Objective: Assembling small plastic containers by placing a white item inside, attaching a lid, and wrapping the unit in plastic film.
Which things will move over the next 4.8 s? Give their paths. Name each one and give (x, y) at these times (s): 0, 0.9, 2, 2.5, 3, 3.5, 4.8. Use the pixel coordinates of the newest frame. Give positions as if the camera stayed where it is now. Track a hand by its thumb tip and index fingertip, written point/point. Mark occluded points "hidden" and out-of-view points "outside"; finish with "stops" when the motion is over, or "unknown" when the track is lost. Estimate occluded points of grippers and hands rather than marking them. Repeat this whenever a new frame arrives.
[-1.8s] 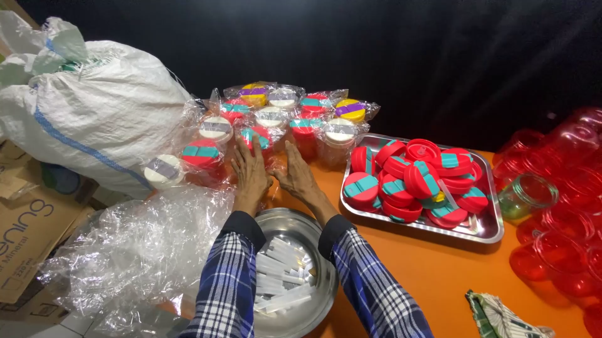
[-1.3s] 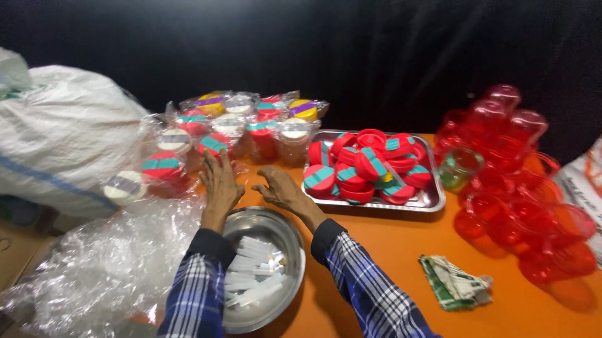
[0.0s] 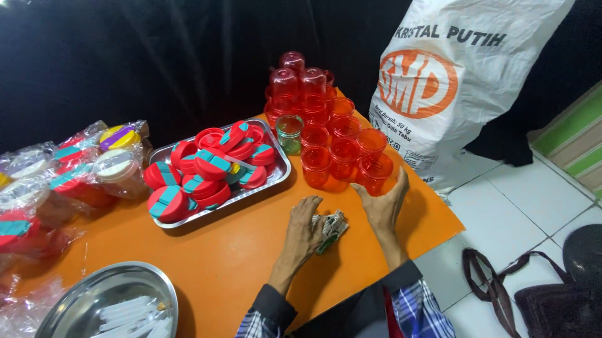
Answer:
red translucent plastic cup: (374, 173) (286, 225) (229, 230) (229, 235) (217, 232) (223, 238) (216, 236)
green and white patterned cloth: (329, 230) (277, 262) (260, 259) (267, 209) (222, 234) (229, 198) (224, 213)
left hand: (324, 218)/(322, 199) (283, 248)/(245, 218) (246, 235)/(223, 220) (239, 231)/(225, 221) (197, 228)/(215, 224) (209, 225)/(223, 219) (201, 227)/(218, 216)
right hand: (352, 184)/(402, 167) (273, 249)/(294, 210) (259, 262)/(252, 257) (267, 220)/(265, 214) (230, 253)/(210, 246) (229, 236)/(214, 216) (219, 248)/(206, 231)

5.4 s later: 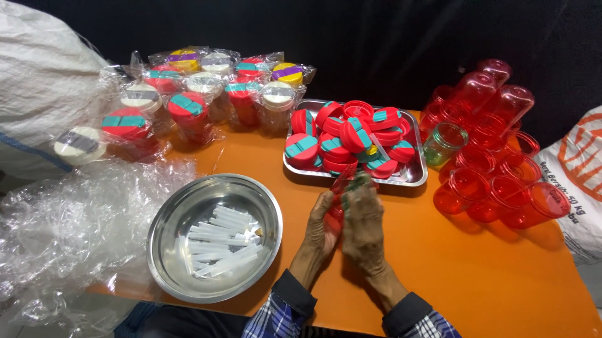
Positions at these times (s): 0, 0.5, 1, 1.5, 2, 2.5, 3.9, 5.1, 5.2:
red translucent plastic cup: (338, 202) (355, 200) (338, 211) (351, 221) (350, 219) (342, 209) (336, 201) stops
green and white patterned cloth: (356, 188) (354, 184) (357, 209) (362, 187) (370, 188) (362, 199) hidden hidden hidden
left hand: (331, 192)/(336, 192) (342, 196)/(338, 182) (336, 190)/(330, 187) (359, 208)/(355, 189) (335, 199)/(350, 194) (338, 191)/(346, 189) (324, 189)/(324, 186) (332, 191)/(330, 190) (327, 187)/(327, 192)
right hand: (348, 217)/(349, 195) (345, 211)/(340, 194) (357, 203)/(345, 204) (374, 200)/(361, 183) (373, 199)/(367, 175) (359, 208)/(358, 181) (339, 228)/(336, 231) (319, 232)/(318, 224) (318, 252)/(316, 216)

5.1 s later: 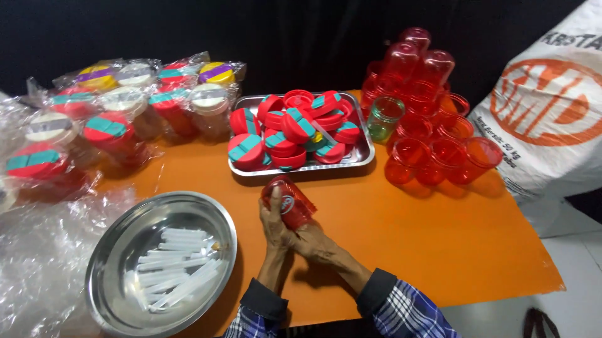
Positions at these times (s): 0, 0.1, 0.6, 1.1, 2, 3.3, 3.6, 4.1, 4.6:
red translucent plastic cup: (289, 203) (285, 203) (285, 203) (283, 204) (306, 203) (378, 181) stops
green and white patterned cloth: hidden hidden (307, 247) (349, 241) (378, 226) (338, 202) (348, 221) (337, 226) (328, 242)
left hand: (279, 188)/(279, 188) (272, 186)/(275, 191) (271, 186)/(273, 189) (264, 191)/(273, 186) (287, 190)/(300, 188) (326, 229)/(333, 224) (343, 239)/(338, 239) (320, 212)/(320, 219) (302, 194)/(292, 175)
right hand: (268, 235)/(271, 225) (270, 256)/(264, 219) (316, 251)/(296, 245) (351, 233)/(345, 224) (302, 232)/(322, 174) (360, 179)/(397, 154) (358, 181)/(397, 153) (360, 195)/(388, 165) (309, 177)/(304, 152)

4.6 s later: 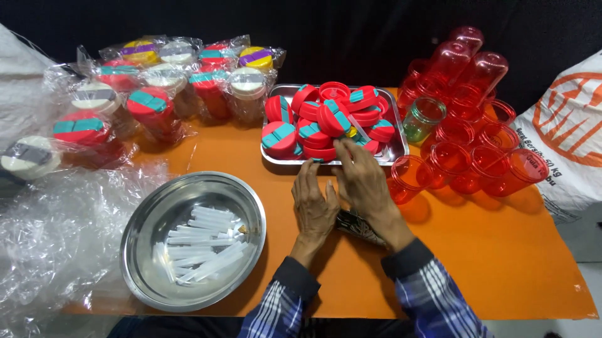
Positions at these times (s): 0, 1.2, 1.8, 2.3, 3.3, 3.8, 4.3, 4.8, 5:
green and white patterned cloth: (357, 227) (357, 227) (357, 227) (358, 247) (285, 220) (314, 195) (301, 201) (308, 192) (299, 214)
red lid with teal strip: (334, 117) (326, 127) (312, 199) (309, 198) (296, 188) (308, 202) (306, 191) (306, 201) (299, 194)
left hand: (328, 184)/(320, 164) (305, 153)/(305, 138) (287, 186)/(313, 188) (288, 188)/(317, 184) (276, 183)/(307, 177) (300, 187)/(315, 179) (290, 183)/(313, 180) (288, 182)/(310, 178) (280, 183)/(306, 178)
right hand: (336, 169)/(335, 143) (307, 144)/(337, 98) (296, 223)/(325, 184) (350, 241)/(332, 224) (297, 254)/(299, 210) (324, 190)/(327, 192) (305, 210)/(316, 210) (311, 206)/(321, 201) (309, 232)/(303, 209)

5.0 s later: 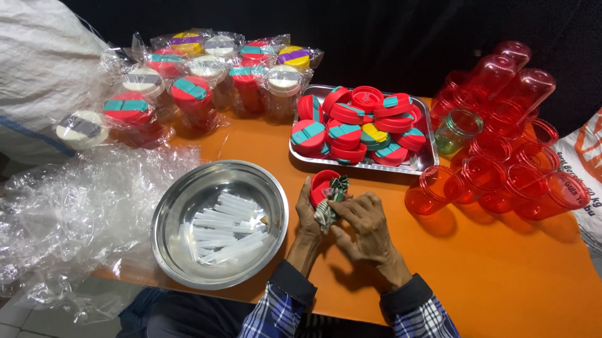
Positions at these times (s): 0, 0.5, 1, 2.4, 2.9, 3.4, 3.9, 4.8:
green and white patterned cloth: (330, 204) (351, 202) (319, 195) (339, 189) (380, 172) (347, 186) (342, 191) (345, 195)
red lid with teal strip: (325, 190) (340, 199) (333, 187) (332, 188) (331, 185) (329, 191) (329, 188) (333, 204)
left hand: (308, 177)/(333, 175) (339, 188)/(352, 183) (317, 188)/(334, 189) (328, 178)/(340, 179) (326, 178)/(333, 177) (336, 187)/(332, 180) (317, 180)/(334, 174) (322, 179)/(345, 183)
right hand: (331, 227)/(328, 205) (357, 188)/(373, 178) (330, 213)/(323, 197) (335, 197)/(347, 184) (384, 186)/(386, 175) (354, 199)/(350, 183) (349, 201)/(343, 187) (356, 197)/(349, 181)

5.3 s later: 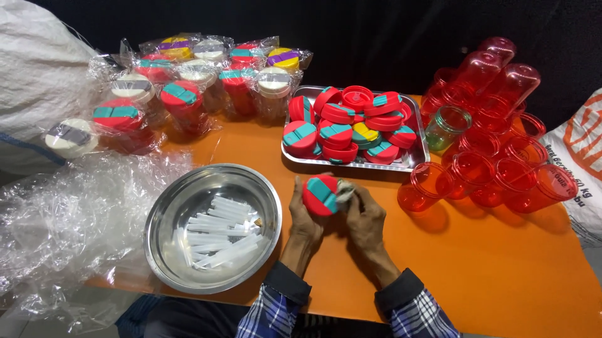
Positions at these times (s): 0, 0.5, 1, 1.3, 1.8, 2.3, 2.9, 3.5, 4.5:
green and white patterned cloth: (344, 194) (331, 194) (311, 199) (330, 177) (309, 199) (332, 175) (334, 167) (330, 181) (341, 175)
red lid with teal strip: (322, 194) (326, 208) (321, 185) (330, 204) (321, 185) (321, 190) (333, 198) (332, 196) (323, 186)
left hand: (295, 178)/(327, 173) (328, 187)/(336, 180) (298, 180)/(324, 182) (314, 181)/(334, 183) (308, 175)/(320, 189) (304, 170)/(319, 176) (321, 175)/(335, 180) (319, 184)/(327, 185) (314, 175)/(329, 170)
right hand: (353, 196)/(347, 189) (341, 189)/(332, 177) (309, 211)/(304, 190) (343, 179)/(332, 172) (312, 216)/(314, 187) (340, 194)/(336, 175) (347, 177)/(338, 167) (337, 191)/(335, 173) (325, 195)/(336, 170)

